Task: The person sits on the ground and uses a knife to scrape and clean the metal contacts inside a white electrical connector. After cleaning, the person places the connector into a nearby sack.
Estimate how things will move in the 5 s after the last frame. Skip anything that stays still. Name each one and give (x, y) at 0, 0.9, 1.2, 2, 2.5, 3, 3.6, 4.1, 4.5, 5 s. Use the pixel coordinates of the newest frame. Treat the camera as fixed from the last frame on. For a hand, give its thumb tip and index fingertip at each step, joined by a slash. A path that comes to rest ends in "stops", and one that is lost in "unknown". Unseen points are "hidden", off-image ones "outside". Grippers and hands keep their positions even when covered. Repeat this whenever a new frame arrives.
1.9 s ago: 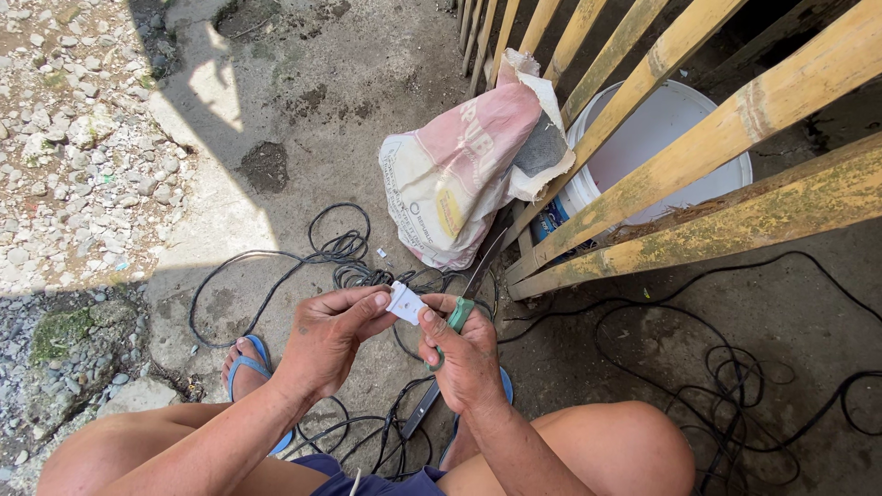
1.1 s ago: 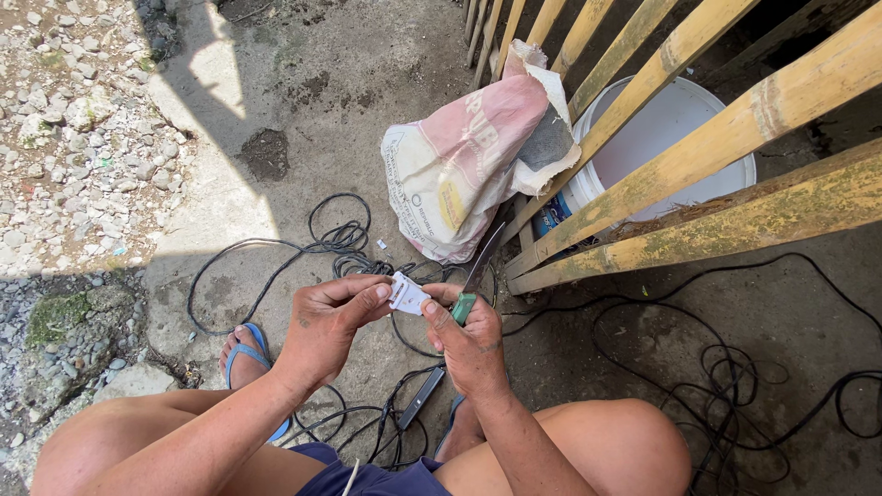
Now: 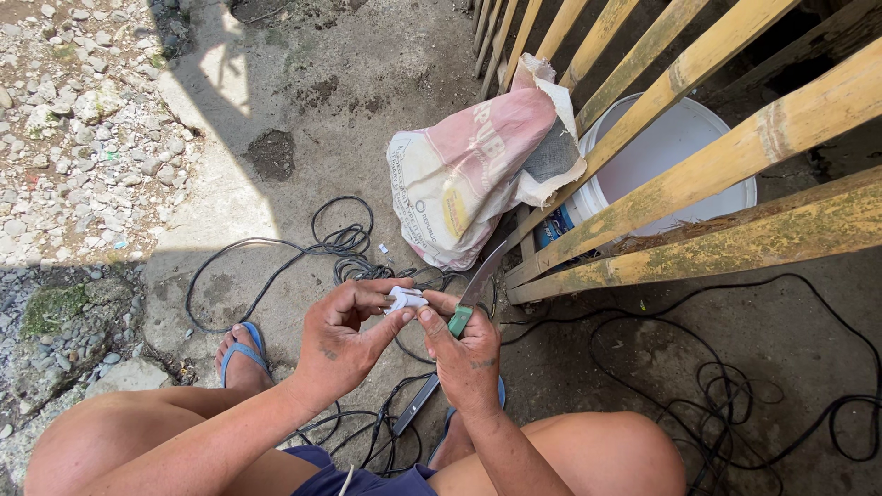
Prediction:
white electrical plug: (404, 299) (395, 285) (391, 286) (411, 300) (409, 303) (413, 304) (411, 309) (390, 286) stops
green-handled knife: (466, 303) (470, 297) (467, 300) (447, 315) (437, 316) (427, 327) (446, 303) (445, 322) (444, 332) (445, 333)
left hand: (404, 316)/(395, 305) (380, 282)/(382, 263) (375, 283)/(380, 266) (395, 304)/(400, 282) (398, 311)/(400, 292) (401, 317)/(402, 295) (400, 323)/(403, 301) (381, 293)/(387, 269) stops
right hand: (424, 310)/(425, 297) (439, 317)/(427, 298) (437, 311)/(428, 310) (428, 321)/(420, 303) (423, 320)/(427, 307) (419, 326)/(424, 306) (417, 324)/(432, 315) (445, 331)/(442, 294) (450, 362)/(439, 322) (452, 363)/(437, 324)

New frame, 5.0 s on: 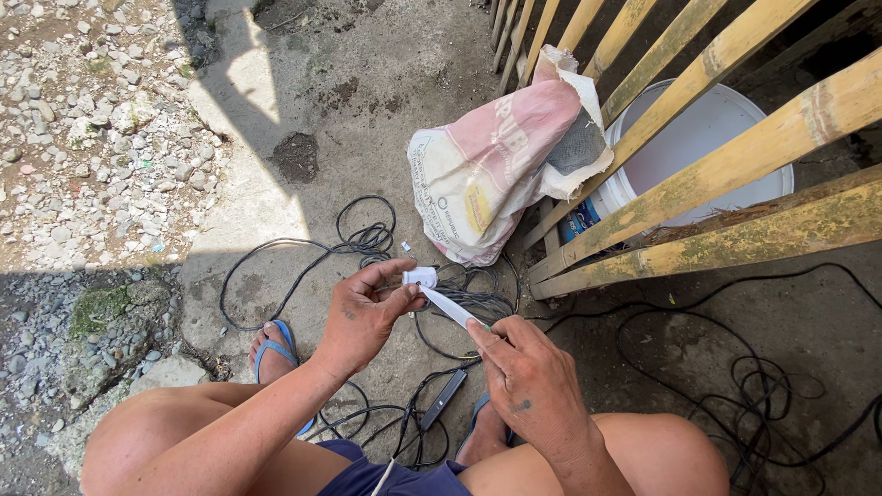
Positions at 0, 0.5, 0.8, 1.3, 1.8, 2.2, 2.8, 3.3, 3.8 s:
white electrical plug: (420, 278) (423, 276) (422, 275) (419, 281) (429, 290) (431, 291) (430, 303) (423, 314) (416, 308)
green-handled knife: (477, 328) (477, 332) (469, 341) (466, 329) (463, 343) (470, 374) (471, 360) (472, 349) (480, 353)
left hand: (411, 289)/(413, 265) (413, 292)/(418, 267) (412, 293)/(419, 268) (412, 301)/(418, 268) (423, 314)/(427, 281) (421, 310)/(425, 283) (421, 309)/(419, 303) (416, 330)/(435, 302) (407, 301)/(419, 292)
right hand: (484, 357)/(469, 319) (482, 354)/(471, 313) (467, 344)/(464, 310) (459, 336)/(456, 301) (459, 342)/(454, 307) (460, 336)/(430, 330) (447, 339)/(436, 325) (454, 351)/(447, 318) (447, 342)/(441, 312)

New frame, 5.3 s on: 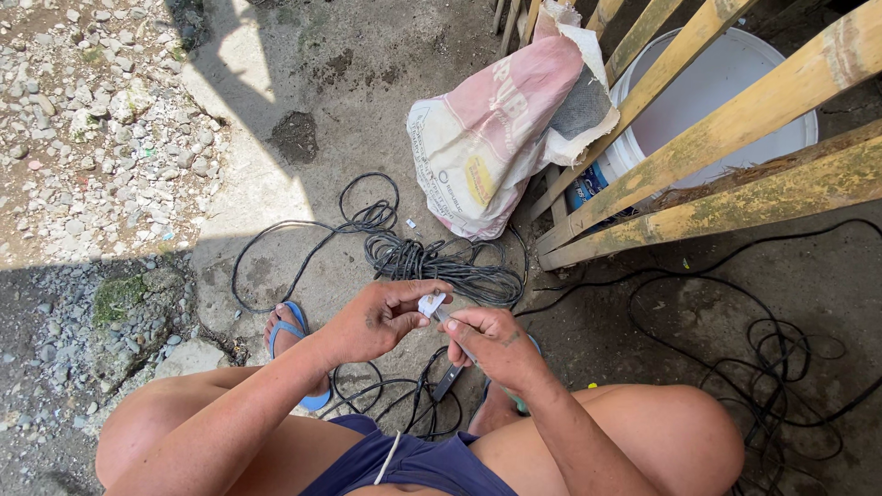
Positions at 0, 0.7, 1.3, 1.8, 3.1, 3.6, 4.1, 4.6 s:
green-handled knife: (475, 355) (466, 346) (494, 338) (492, 327) (485, 328) (509, 344) (514, 344) (501, 343)
left hand: (423, 322)/(447, 290) (424, 314)/(442, 275) (417, 295)/(430, 262) (423, 312)/(429, 277) (413, 311)/(430, 278) (417, 315)/(436, 285) (420, 314)/(440, 293) (421, 308)/(434, 278)
right hand: (447, 325)/(437, 330) (441, 329)/(434, 308) (458, 328)/(448, 295) (460, 331)/(452, 297) (456, 325)/(456, 298) (462, 343)/(451, 308) (461, 348)/(455, 317) (454, 331)/(449, 314)

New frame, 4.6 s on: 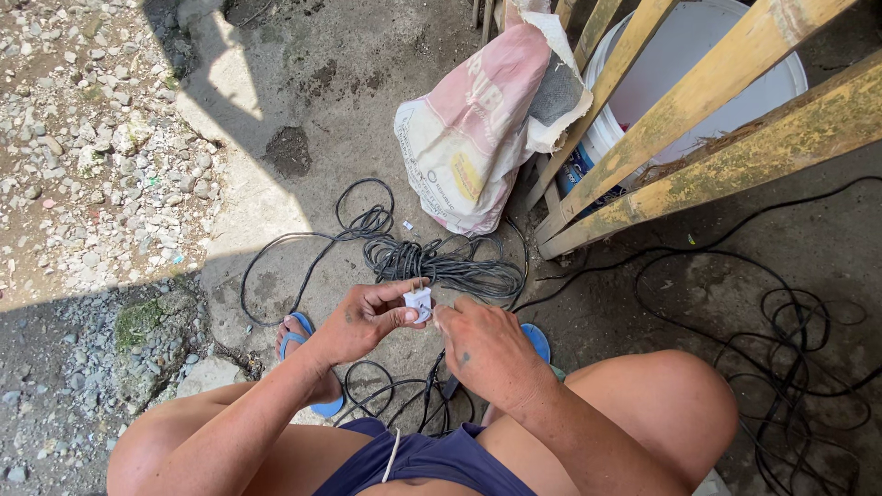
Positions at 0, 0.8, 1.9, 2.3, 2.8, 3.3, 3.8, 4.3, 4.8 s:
white electrical plug: (419, 304) (409, 332) (403, 315) (404, 312) (411, 299) (421, 307) (415, 313) (397, 312) (396, 302)
green-handled knife: (496, 344) (455, 351) (493, 335) (468, 372) (480, 334) (489, 341) (487, 349) (460, 380) (473, 329)
left hand: (415, 317)/(427, 285) (405, 353)/(419, 325) (398, 332)/(410, 308) (400, 330)/(413, 303) (405, 313)/(418, 277) (412, 316)/(428, 279) (406, 328)/(422, 301) (393, 330)/(407, 300) (379, 305)/(408, 285)
right hand: (448, 337)/(442, 320) (436, 352)/(429, 354) (448, 350)/(424, 310) (432, 336)/(420, 326) (450, 337)/(437, 294) (460, 349)/(436, 307) (451, 357)/(433, 317) (428, 346)/(416, 326) (454, 342)/(425, 303)

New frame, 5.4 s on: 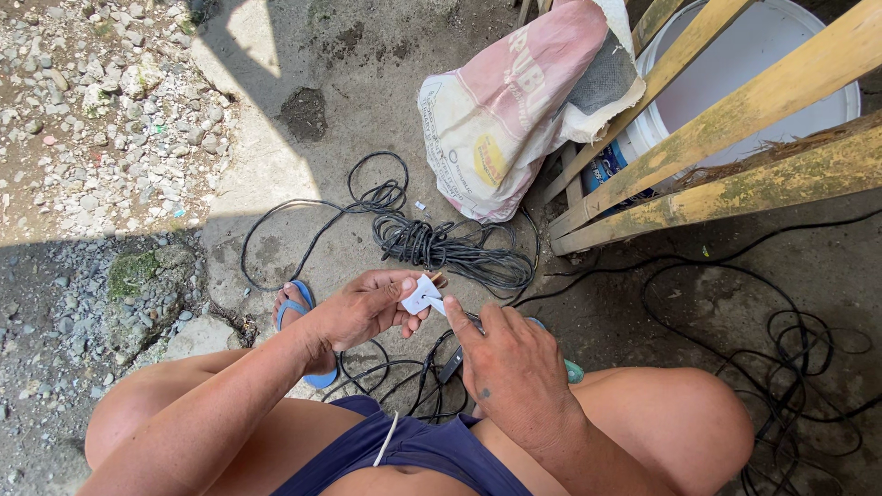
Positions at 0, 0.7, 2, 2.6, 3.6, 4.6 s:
green-handled knife: (503, 338) (468, 337) (477, 369) (470, 320) (464, 339) (461, 338)
left hand: (410, 282)/(438, 285) (414, 298)/(428, 280) (408, 326)/(431, 291) (397, 272)/(431, 279) (414, 297)/(430, 292) (419, 304)/(426, 283)
right hand: (473, 352)/(451, 299) (445, 328)/(438, 300) (450, 338)/(432, 321) (453, 328)/(437, 286) (452, 340)/(433, 309) (436, 332)/(429, 304)

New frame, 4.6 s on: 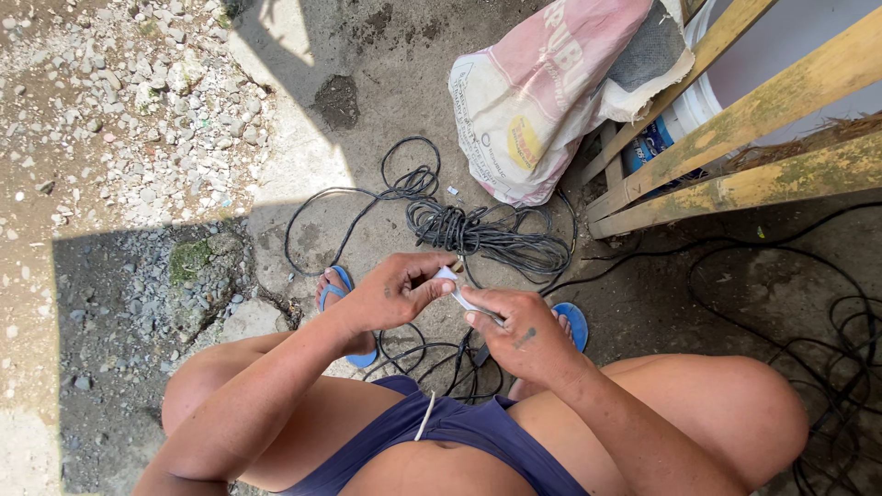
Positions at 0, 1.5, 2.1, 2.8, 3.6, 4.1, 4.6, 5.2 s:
white electrical plug: (445, 277) (445, 264) (446, 255) (420, 231) (406, 201) (390, 208) (442, 213) (498, 218)
green-handled knife: (493, 318) (486, 311) (487, 334) (423, 475) (462, 355) (476, 313) (549, 333) (600, 241)
white and pink cement sack: (558, 91) (558, 91) (558, 91) (558, 91) (535, 99) (437, 170) (458, 191) (456, 187)
left hand: (450, 285)/(457, 263) (449, 266)/(460, 270) (446, 266)/(457, 249) (423, 218)/(435, 208) (404, 192)/(415, 179) (413, 199)/(398, 188) (452, 197)/(461, 182) (495, 233)/(509, 201)
right hand: (468, 313)/(460, 285) (483, 321)/(463, 281) (463, 304)/(451, 283) (418, 495)/(385, 432) (574, 134)/(573, 146) (465, 313)/(480, 312) (527, 333)/(550, 334) (569, 212)/(569, 215)

